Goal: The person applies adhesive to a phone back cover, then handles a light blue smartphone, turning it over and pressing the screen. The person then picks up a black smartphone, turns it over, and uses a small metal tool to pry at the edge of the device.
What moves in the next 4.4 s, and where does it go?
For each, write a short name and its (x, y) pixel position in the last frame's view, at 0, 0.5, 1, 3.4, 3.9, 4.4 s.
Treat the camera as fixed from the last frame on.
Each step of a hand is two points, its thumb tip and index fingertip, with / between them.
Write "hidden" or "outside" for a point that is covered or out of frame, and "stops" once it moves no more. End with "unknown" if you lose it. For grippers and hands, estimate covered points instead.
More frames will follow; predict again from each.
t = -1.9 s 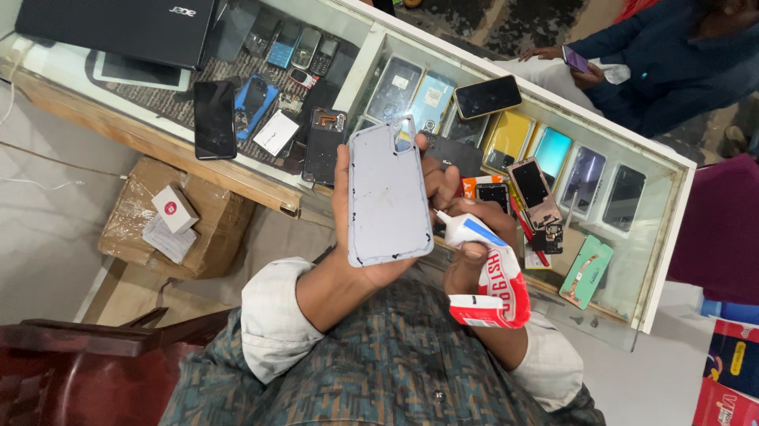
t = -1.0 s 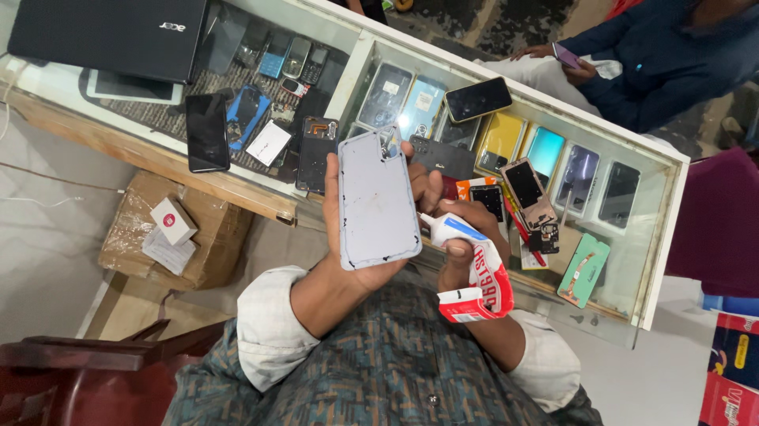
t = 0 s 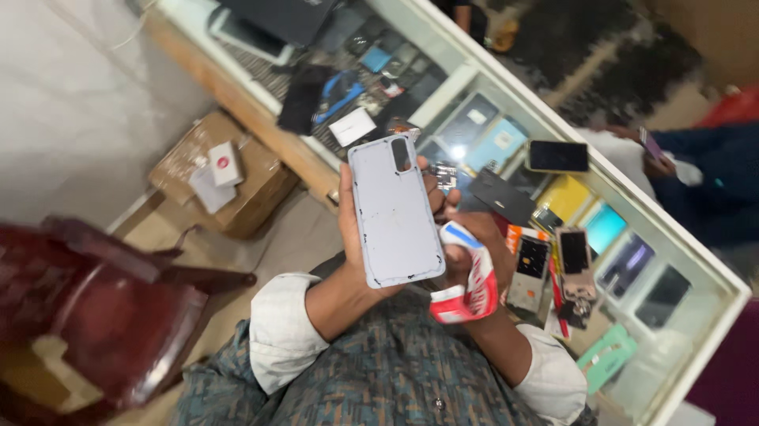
light blue phone back cover: (395, 211) (298, 219) (289, 212) (426, 212) (453, 230) (498, 248)
red and white glue tube: (470, 272) (445, 222) (445, 212) (476, 124) stops
left hand: (340, 164)/(423, 168) (237, 198)/(310, 173) (235, 199)/(301, 174) (406, 173)/(447, 191) (446, 191)/(481, 205) (468, 213)/(493, 232)
right hand: (450, 245)/(453, 215) (411, 207)/(404, 197) (426, 204)/(425, 186) (518, 366)/(489, 345) (494, 261)/(446, 245) (529, 278)/(487, 251)

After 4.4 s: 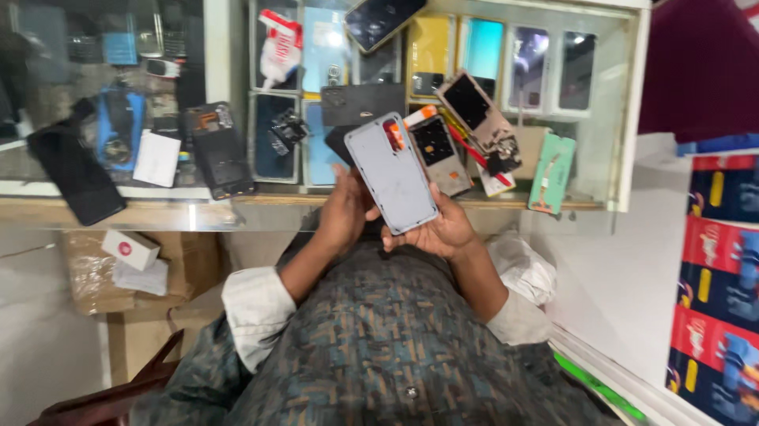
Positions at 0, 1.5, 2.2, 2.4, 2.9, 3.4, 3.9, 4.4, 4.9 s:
light blue phone back cover: (393, 174) (311, 171) (444, 163) (500, 180) (578, 211) (597, 223) (606, 241) (618, 236) (631, 204)
left hand: (340, 161)/(382, 152) (268, 226)/(264, 217) (274, 100)/(317, 98) outside outside outside outside outside outside
right hand: (440, 181)/(386, 184) (361, 167)/(304, 184) (489, 189)/(439, 158) (536, 211)/(488, 175) (606, 249)/(565, 204) (624, 259)/(582, 214) (629, 277)/(602, 233) (643, 272)/(614, 228) (657, 241)/(619, 197)

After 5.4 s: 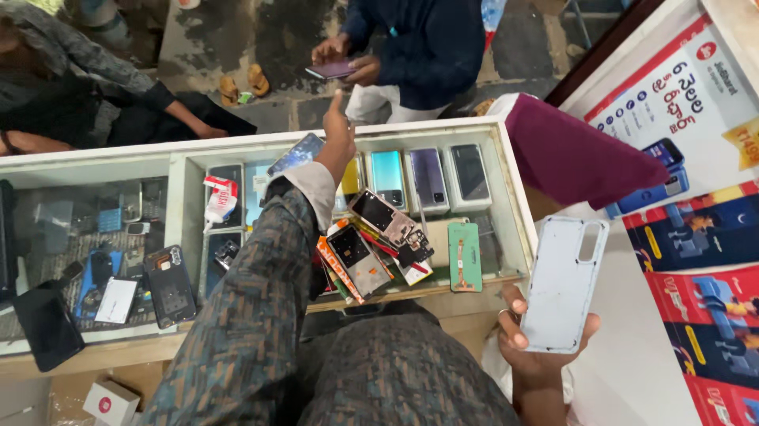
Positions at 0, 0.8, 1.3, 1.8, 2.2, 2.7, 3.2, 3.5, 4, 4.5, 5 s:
light blue phone back cover: (563, 285) (566, 307) (524, 287) (409, 258) (366, 271) (200, 271) (166, 293) (158, 295) (170, 304) (201, 312) (171, 319)
smartphone with light blue frame: (332, 70) (333, 77) (258, 175) (136, 267) (131, 285) (187, 296) (162, 297) (152, 299) (164, 305) (196, 314) (166, 320)
left hand: (333, 66)/(340, 81) (304, 76)/(326, 65) (204, 186)/(231, 168) (108, 250)/(111, 231) (94, 273)/(119, 234) (117, 274)/(174, 222) (84, 285)/(162, 216) (69, 294)/(155, 215) (86, 307)/(166, 223) (159, 288)/(191, 251) (142, 286)/(174, 252)
right hand: (598, 321)/(547, 275) (600, 346)/(551, 293) (566, 326)/(501, 286) (462, 285)/(387, 260) (414, 293)/(348, 261) (211, 328)/(223, 261) (183, 341)/(174, 279) (183, 344)/(167, 280) (221, 321)/(221, 271) (242, 307)/(247, 295) (202, 330)/(205, 308)

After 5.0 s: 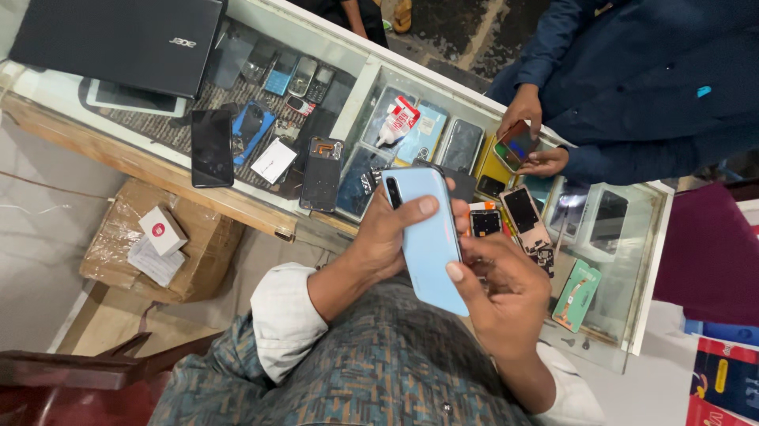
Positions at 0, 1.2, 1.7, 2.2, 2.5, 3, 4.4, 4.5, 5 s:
light blue phone back cover: (428, 239) (409, 190) hidden hidden hidden hidden hidden hidden (468, 229)
smartphone with light blue frame: (428, 239) (409, 190) (439, 172) (431, 183) (435, 186) (431, 189) (453, 215) (457, 221) (469, 233)
left hand: (433, 201)/(450, 181) (414, 149)/(411, 132) (391, 145)/(418, 129) (387, 152)/(457, 142) (392, 155)/(458, 149) (386, 153)/(462, 158) (410, 181)/(440, 170) (437, 196)/(469, 192) (442, 252)/(458, 226)
right hand: (455, 265)/(462, 248) (427, 239)/(450, 205) (467, 219)/(446, 205) (457, 241)/(442, 207) (455, 243)/(443, 209) (444, 250)/(438, 219) (493, 220)/(499, 182) (480, 221)/(484, 190) (476, 244)/(495, 210)

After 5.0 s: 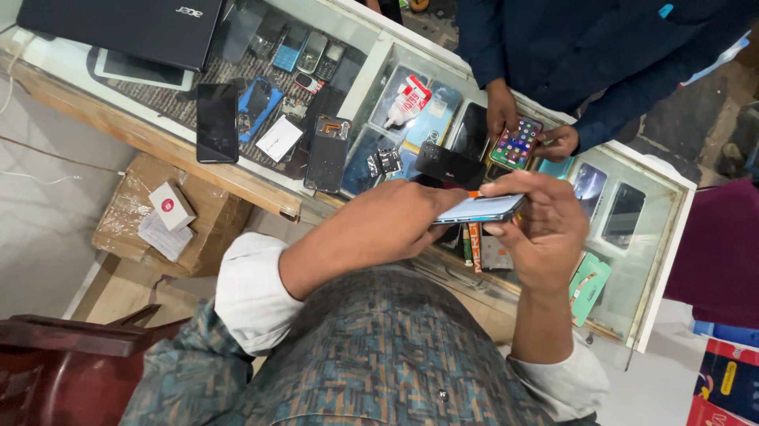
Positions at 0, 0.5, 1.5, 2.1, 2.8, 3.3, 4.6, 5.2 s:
light blue phone back cover: (474, 208) (458, 215) hidden hidden hidden outside hidden hidden
smartphone with light blue frame: (474, 213) (458, 218) (398, 212) (360, 218) (342, 297) outside (298, 408) (402, 359)
left hand: (446, 231)/(464, 205) (411, 233)/(435, 209) (395, 227)/(405, 222) (356, 239)/(366, 226) (332, 335)/(341, 308) outside (227, 345)/(245, 358) (283, 178)/(288, 184)
right hand: (482, 224)/(504, 189) (463, 217)/(471, 205) (425, 210)/(430, 206) (382, 222)/(388, 212) (353, 311)/(359, 295) outside (307, 421)/(327, 405) (415, 373)/(428, 358)

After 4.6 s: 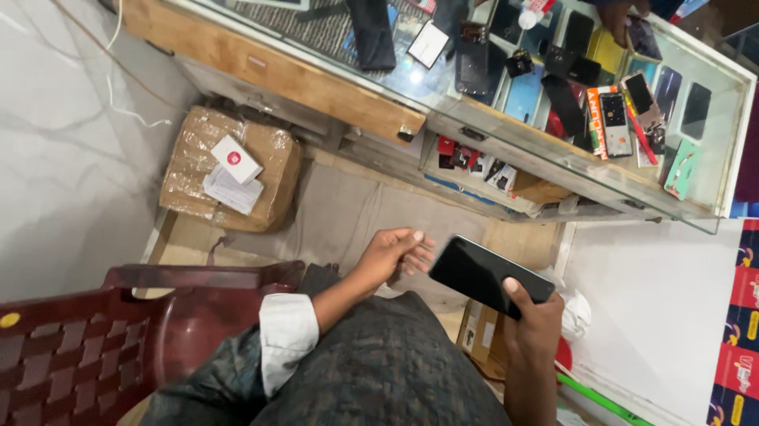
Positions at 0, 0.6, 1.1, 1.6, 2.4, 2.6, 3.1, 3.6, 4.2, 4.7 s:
smartphone with light blue frame: (491, 278) (571, 228) (610, 187) (586, 131) (600, 140) (591, 134) (592, 110) (589, 132) (569, 133) (590, 124)
black phone case: hidden hidden hidden (387, 126) (537, 157) (565, 147) (589, 117) (589, 132) (569, 133) (590, 124)
left hand: (420, 231)/(432, 243) (416, 87)/(419, 93) (425, 67)/(426, 58) (359, 139)/(360, 137) (557, 112)/(528, 142) (561, 121)/(549, 149) (580, 121)/(579, 119) (578, 131)/(575, 130) (567, 142)/(565, 129) (564, 129)/(581, 149)
right hand: (510, 282)/(518, 271) (594, 232)/(593, 224) (633, 190)/(635, 186) (603, 132)/(597, 121) (619, 139)/(617, 128) (617, 126)/(623, 106) (601, 114)/(640, 56) (633, 116)/(630, 96) (610, 108)/(610, 92) (620, 117)/(640, 74)

